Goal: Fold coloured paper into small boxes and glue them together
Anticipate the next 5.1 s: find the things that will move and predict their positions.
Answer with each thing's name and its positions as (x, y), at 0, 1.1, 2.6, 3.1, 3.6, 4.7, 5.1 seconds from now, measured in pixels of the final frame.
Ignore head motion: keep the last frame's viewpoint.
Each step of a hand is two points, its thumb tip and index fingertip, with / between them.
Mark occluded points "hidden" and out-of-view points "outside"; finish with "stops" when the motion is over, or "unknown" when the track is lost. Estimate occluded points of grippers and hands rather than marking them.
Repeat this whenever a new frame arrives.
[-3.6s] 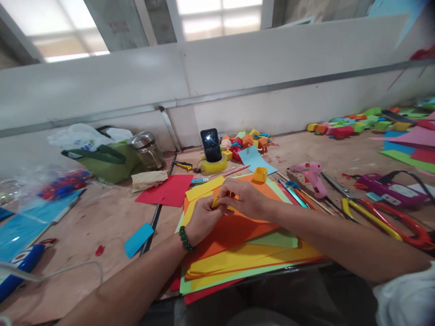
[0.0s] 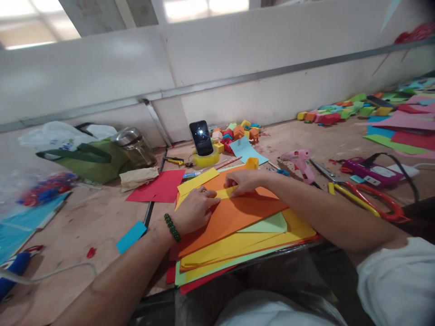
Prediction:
creased yellow paper: (223, 194) (226, 193) (220, 193) (221, 194) (219, 188) (212, 197) (217, 186)
left hand: (209, 206)/(219, 208) (217, 200)/(220, 203) (214, 195)/(215, 199) (213, 191)/(214, 199) (207, 185)/(202, 197) (217, 188)/(225, 200) (211, 182)/(213, 201)
right hand: (231, 197)/(227, 189) (238, 197)/(238, 188) (223, 197)/(230, 192) (222, 192)/(225, 195) (229, 181)/(233, 186) (214, 181)/(219, 185) (219, 172)/(225, 177)

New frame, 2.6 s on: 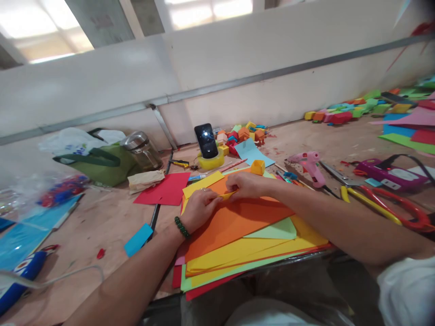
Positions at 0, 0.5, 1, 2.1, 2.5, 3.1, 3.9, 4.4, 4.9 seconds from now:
creased yellow paper: (226, 197) (226, 197) (224, 191) (217, 201) (222, 189) (219, 198) (215, 189) (216, 186) (217, 186)
left hand: (220, 198)/(220, 203) (218, 195)/(219, 203) (212, 189)/(207, 200) (222, 192)/(231, 203) (216, 186)/(219, 204) (226, 196)/(226, 192) (216, 185)/(217, 182) (209, 183)/(203, 170) (215, 194)/(210, 172)
right hand: (228, 200)/(235, 195) (227, 195)/(230, 198) (234, 184)/(238, 189) (219, 184)/(224, 188) (224, 175)/(230, 180) (222, 188)/(216, 178) (216, 187)/(220, 185) (220, 189)/(217, 180) (221, 189)/(214, 176)

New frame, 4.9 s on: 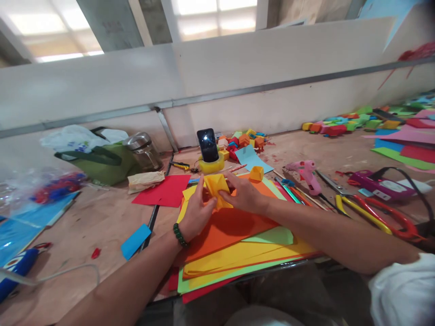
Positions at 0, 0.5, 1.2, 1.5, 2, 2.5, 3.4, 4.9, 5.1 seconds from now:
creased yellow paper: (217, 189) (220, 189) (216, 188) (228, 207) (230, 211) (233, 213) (232, 212) (221, 206) (220, 207)
left hand: (216, 197)/(211, 176) (217, 194)/(219, 189) (212, 188)/(212, 184) (221, 198)/(218, 194) (221, 212)/(227, 212) (230, 223)/(225, 217) (227, 226)/(213, 225) (213, 202)/(219, 194) (211, 201)/(215, 187)
right hand: (222, 193)/(215, 179) (221, 187)/(220, 174) (223, 192)/(218, 184) (234, 199)/(228, 202) (234, 213)/(230, 208) (235, 210)/(233, 208) (245, 198)/(243, 198) (229, 210)/(229, 196) (234, 215)/(228, 203)

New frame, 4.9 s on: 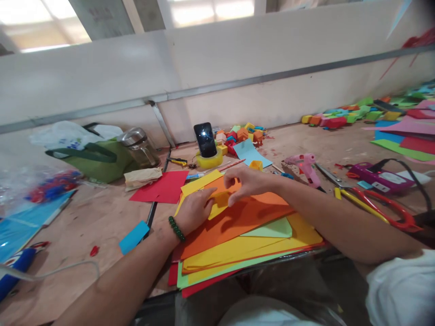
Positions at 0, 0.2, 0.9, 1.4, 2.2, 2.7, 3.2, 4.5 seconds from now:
creased yellow paper: (220, 202) (218, 203) (223, 195) (223, 194) (213, 180) (216, 180) (210, 187) (210, 171)
left hand: (211, 198)/(217, 190) (209, 197)/(213, 182) (223, 209)/(226, 206) (219, 214)/(218, 217) (206, 182)/(202, 178) (215, 192)/(196, 167) unknown
right hand: (227, 205)/(227, 191) (233, 211)/(226, 198) (231, 198)/(238, 201) (235, 202)/(236, 192) (225, 181)/(230, 182) (226, 182)/(219, 180) (218, 188)/(214, 184) (221, 180)/(223, 178)

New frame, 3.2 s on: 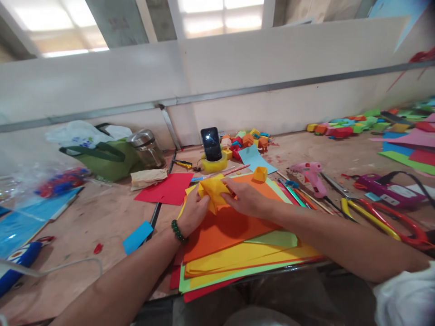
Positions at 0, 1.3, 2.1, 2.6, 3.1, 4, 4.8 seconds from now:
creased yellow paper: (215, 190) (216, 175) (217, 179) (216, 183) (218, 183) (217, 195) (222, 188)
right hand: (224, 192)/(219, 188) (227, 184)/(229, 182) (222, 185)/(227, 173) (220, 189)/(219, 183) (220, 195)/(223, 189) (233, 193)/(227, 199) (218, 181)/(235, 186)

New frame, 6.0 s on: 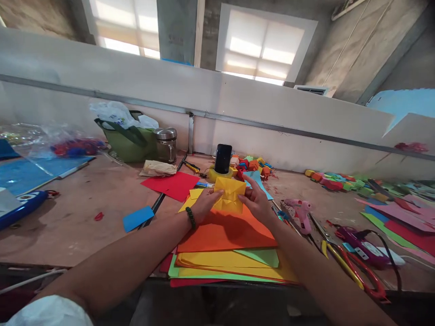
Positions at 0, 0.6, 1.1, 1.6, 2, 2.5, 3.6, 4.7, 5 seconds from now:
creased yellow paper: (229, 194) (233, 208) (225, 200) (231, 200) (238, 225) (234, 205) (225, 198) (232, 212) (230, 221)
left hand: (229, 190)/(230, 196) (233, 203)/(232, 201) (233, 192)/(234, 189) (231, 191)/(230, 195) (237, 211)/(231, 216) (229, 201)/(226, 195) (233, 197)/(231, 197) (219, 215)/(228, 210) (229, 212)/(226, 215)
right hand: (238, 195)/(239, 175) (239, 193)/(242, 185) (233, 203)/(235, 202) (250, 198)/(254, 201) (238, 214)/(231, 199) (235, 205)/(231, 194) (228, 201)/(229, 193) (241, 204)/(241, 204) (234, 210)/(232, 210)

